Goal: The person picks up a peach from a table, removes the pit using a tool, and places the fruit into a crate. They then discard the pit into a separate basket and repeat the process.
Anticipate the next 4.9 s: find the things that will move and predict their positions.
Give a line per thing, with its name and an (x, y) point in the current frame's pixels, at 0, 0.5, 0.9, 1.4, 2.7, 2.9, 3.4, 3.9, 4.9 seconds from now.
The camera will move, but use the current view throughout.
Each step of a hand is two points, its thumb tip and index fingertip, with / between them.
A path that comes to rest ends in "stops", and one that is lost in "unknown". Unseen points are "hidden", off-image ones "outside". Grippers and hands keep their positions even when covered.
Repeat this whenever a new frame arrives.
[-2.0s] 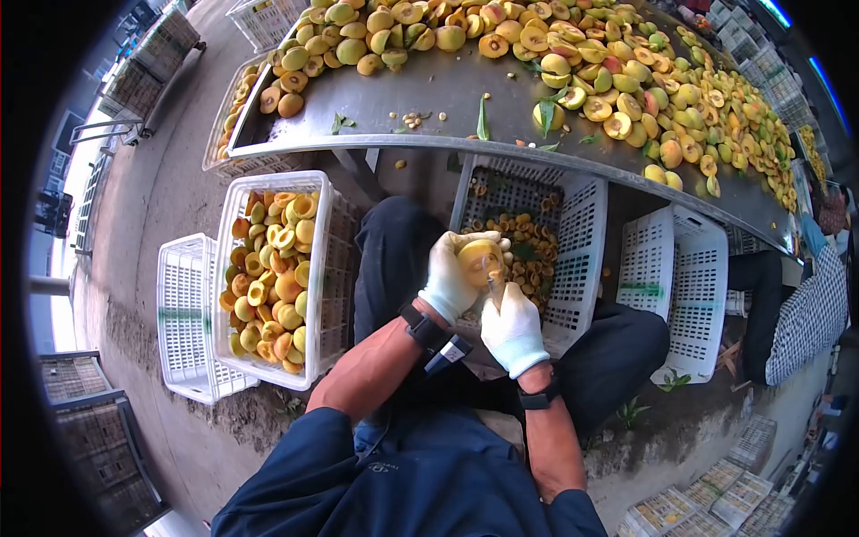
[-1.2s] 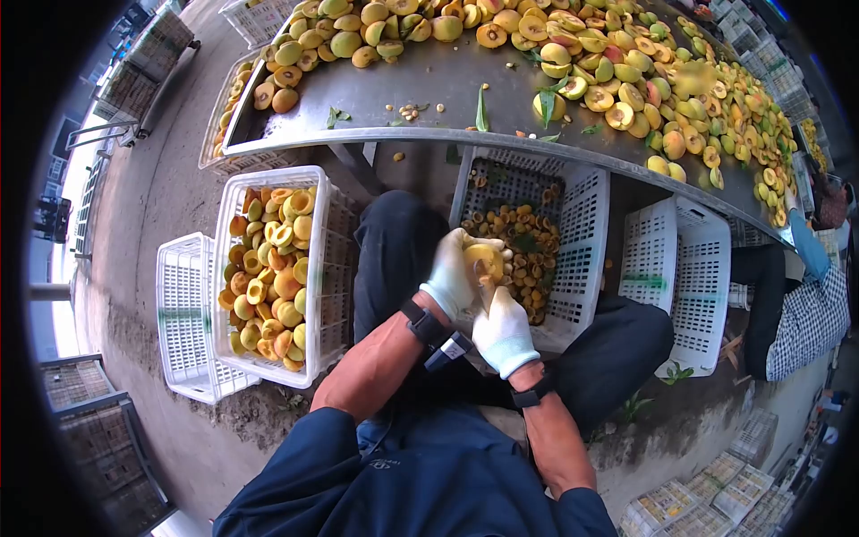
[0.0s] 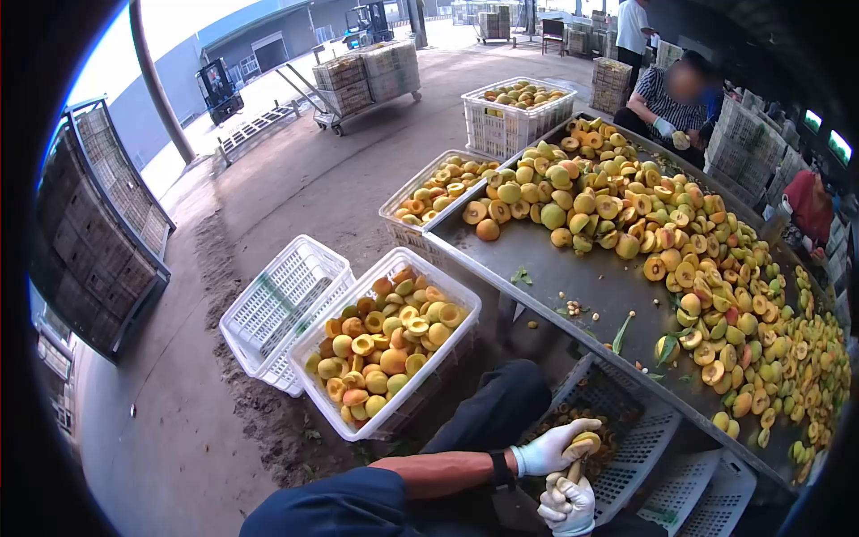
wooden-handled pitting tool: (574, 471) (579, 467) (580, 475) (582, 474) (572, 458) (575, 464) (561, 487) (552, 478) (587, 463)
green-yellow peach half: (667, 350) (667, 350) (667, 350) (667, 350) (667, 350) (667, 350) (667, 350) (643, 373) (571, 428)
left hand: (590, 444)/(599, 421) (592, 441)/(593, 441) (596, 448)/(597, 447) (589, 435)/(601, 449) (508, 396)/(521, 372) (564, 450)/(592, 434) (565, 461)/(571, 455) (678, 374)/(678, 368) (575, 403)/(594, 425)
right hand: (578, 475)/(550, 475) (576, 482)/(566, 480) (573, 489)/(569, 486) (578, 488)/(572, 488) (563, 469)/(570, 470) (566, 471)/(575, 471) (561, 498)/(561, 496) (551, 486)/(552, 487) (573, 474)/(574, 477)

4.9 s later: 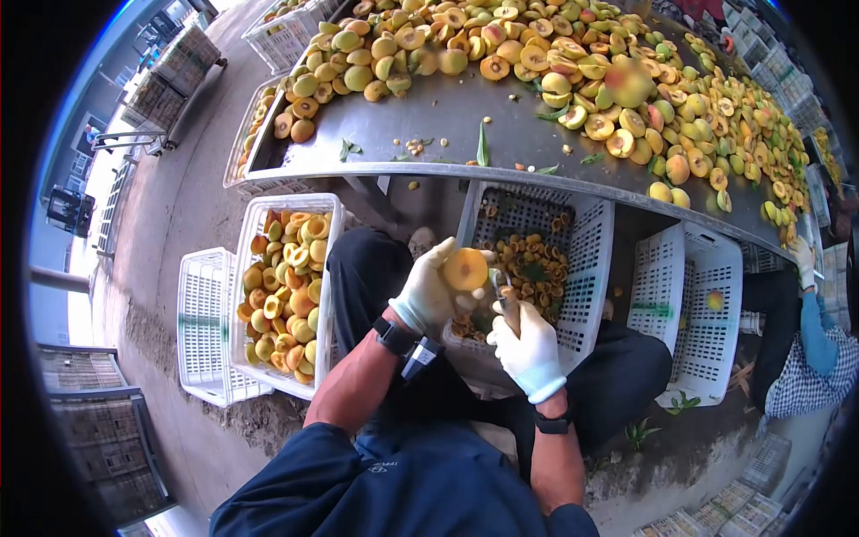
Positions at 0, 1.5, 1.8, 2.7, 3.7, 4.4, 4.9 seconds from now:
wooden-handled pitting tool: (507, 301) (497, 301) (493, 313) (520, 305) (502, 322) hidden hidden
green-yellow peach half: (466, 270) (489, 270) (486, 279) (472, 272) hidden hidden hidden
left hand: (453, 242)/(492, 254) (487, 272)/(495, 242) (487, 281)/(490, 245) (478, 276)/(483, 253) (282, 230)/(278, 239) (314, 130)/(308, 119) (303, 132)/(305, 128)
right hand: (497, 321)/(503, 322) (490, 316)/(479, 319) (507, 314)/(476, 325) (515, 318)/(519, 319) (495, 331)/(505, 334) (493, 341)/(495, 337) (480, 337)/(479, 336)

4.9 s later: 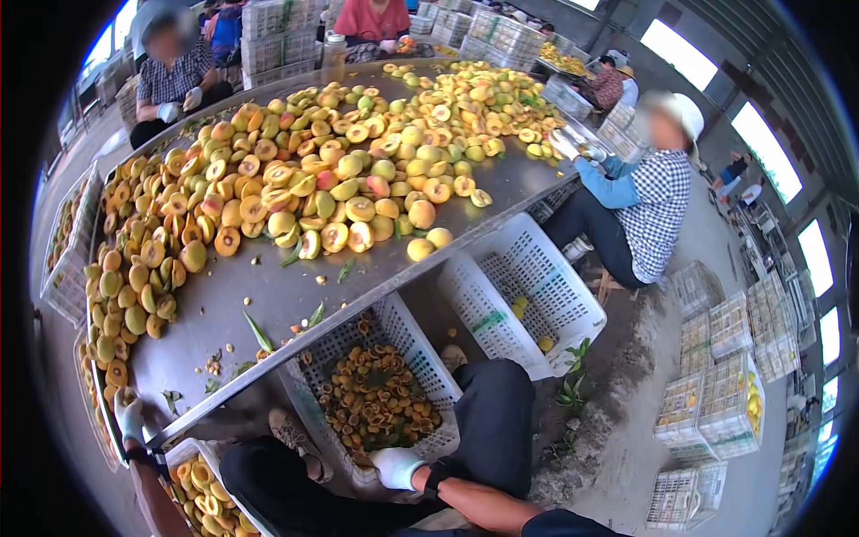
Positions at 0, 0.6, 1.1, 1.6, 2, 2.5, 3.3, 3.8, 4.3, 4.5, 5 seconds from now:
wooden-handled pitting tool: hidden (376, 464) (388, 468) (374, 465) (383, 466) (382, 452) (376, 459) (382, 464) (389, 465) (390, 471) (395, 485)
orange peach half: (126, 396) (233, 480) (353, 451) (351, 459) (360, 461) (356, 442) (353, 452) (364, 458) (362, 446) (365, 453) (375, 460)
left hand: (131, 396)/(130, 391) (204, 476)/(217, 443) (333, 439)/(355, 426) (333, 448)/(350, 438) (348, 445)/(364, 441) (336, 446)/(347, 418) (330, 435)/(357, 428) (355, 440)/(371, 443) (366, 451)/(342, 426) (370, 457)/(343, 429) (377, 461)/(367, 432)
right hand: (382, 467)/(381, 466) (376, 471)/(381, 465) (390, 482)/(397, 476) (379, 478)/(386, 471) (389, 481)/(392, 471) (376, 472)/(379, 472) (380, 468)/(385, 462) (393, 477)/(393, 470) (389, 483)/(393, 483) (397, 488)/(391, 496) (413, 489)/(407, 506)

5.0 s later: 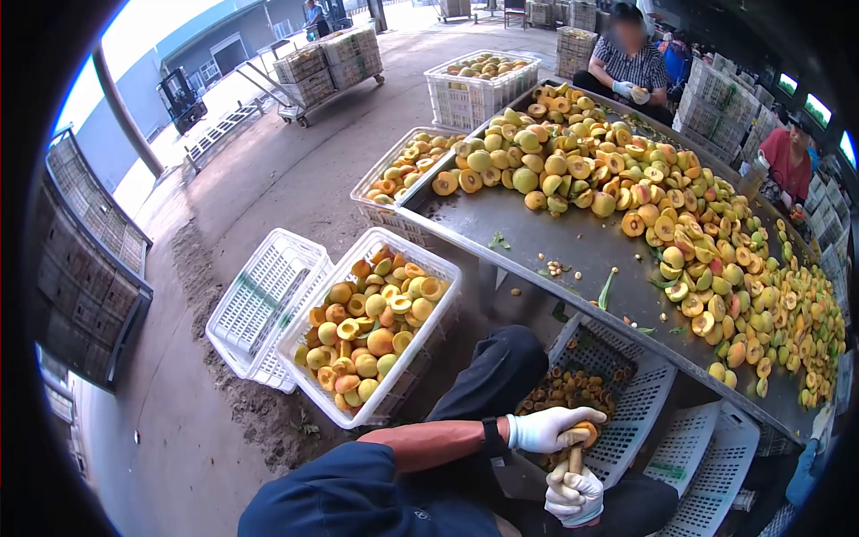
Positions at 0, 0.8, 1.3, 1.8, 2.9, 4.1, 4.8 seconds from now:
wooden-handled pitting tool: (576, 458) (581, 450) (567, 466) (567, 466) (576, 458) (578, 442) (586, 435)
orange peach half: (582, 434) (580, 428) (574, 444) (568, 445) (571, 436) (564, 409) (372, 345)
left hand: (586, 435)/(604, 416) (586, 433)/(601, 401) (579, 451)/(598, 438) (580, 448)/(602, 432) (589, 434)/(597, 428) (572, 395)/(583, 392) (375, 349)/(365, 328)
right hand: (574, 473)/(559, 475) (577, 466)/(563, 464) (571, 484)/(553, 479) (568, 484)/(544, 484) (568, 471)/(553, 474) (573, 457)/(578, 457) (578, 446)/(581, 450)

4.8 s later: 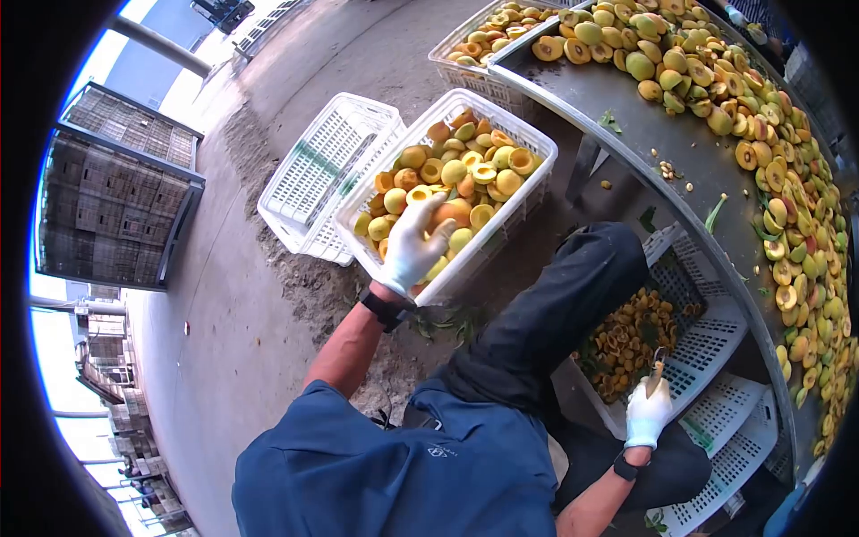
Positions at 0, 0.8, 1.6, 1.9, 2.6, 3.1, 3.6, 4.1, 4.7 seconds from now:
wooden-handled pitting tool: (656, 372) (640, 380) (649, 359) (657, 369) (657, 373) (670, 348) (670, 346) (662, 347) (683, 369)
yellow peach half: hidden hidden hidden hidden (757, 236) (692, 307) (685, 322) (678, 328) (707, 342)
left hand: (455, 223)/(445, 197) (417, 243)/(409, 243) (786, 227)/(770, 210) (786, 228)/(776, 206) (766, 224)/(766, 245) (703, 276)/(717, 308) (698, 298)/(708, 325) (692, 314)/(701, 331) (708, 347)/(720, 325)
right hand: (645, 382)/(646, 387) (629, 386)/(632, 392) (644, 372)/(648, 374) (661, 374)/(650, 383) (648, 383)/(650, 386) (653, 360)/(657, 366) (656, 352)/(664, 358) (649, 358)/(657, 359) (671, 376)/(662, 366)

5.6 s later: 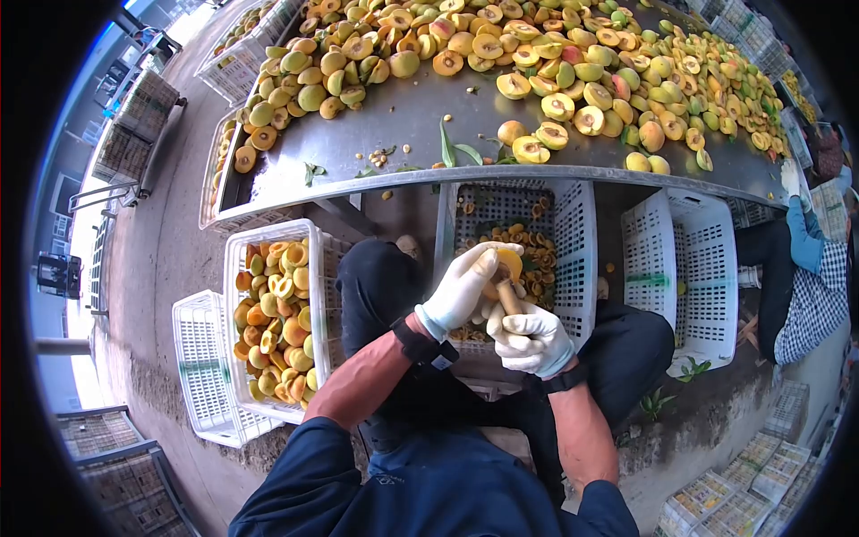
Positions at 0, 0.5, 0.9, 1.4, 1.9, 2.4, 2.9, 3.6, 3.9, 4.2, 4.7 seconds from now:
wooden-handled pitting tool: (507, 295) (524, 290) (510, 307) (500, 314) (489, 313) (520, 302) (496, 308) (482, 297) (486, 298) (482, 302) (479, 302)
yellow peach half: (505, 264) (475, 241) (281, 282) hidden hidden hidden hidden hidden hidden hidden hidden
green-yellow peach half: (530, 149) (530, 149) (530, 149) (530, 149) (522, 153) (511, 158) (471, 270) (470, 273) (476, 276) stops
left hand: (493, 254)/(517, 254) (485, 246)/(482, 220) (283, 284)/(283, 260) (297, 256)/(291, 260) (542, 149)/(524, 146) (518, 156)/(509, 134) (465, 248)/(484, 251) (459, 248)/(486, 251) (469, 250)/(492, 254) stops
right hand: (513, 320)/(494, 324) (518, 304)/(521, 299) (508, 319)/(516, 318) (499, 324)/(506, 320) (490, 324)/(499, 320) (514, 313)/(523, 309) (487, 319)/(498, 321) (474, 318)/(485, 314) (484, 320)/(493, 313) (482, 324)/(489, 315) (477, 322)/(481, 311)

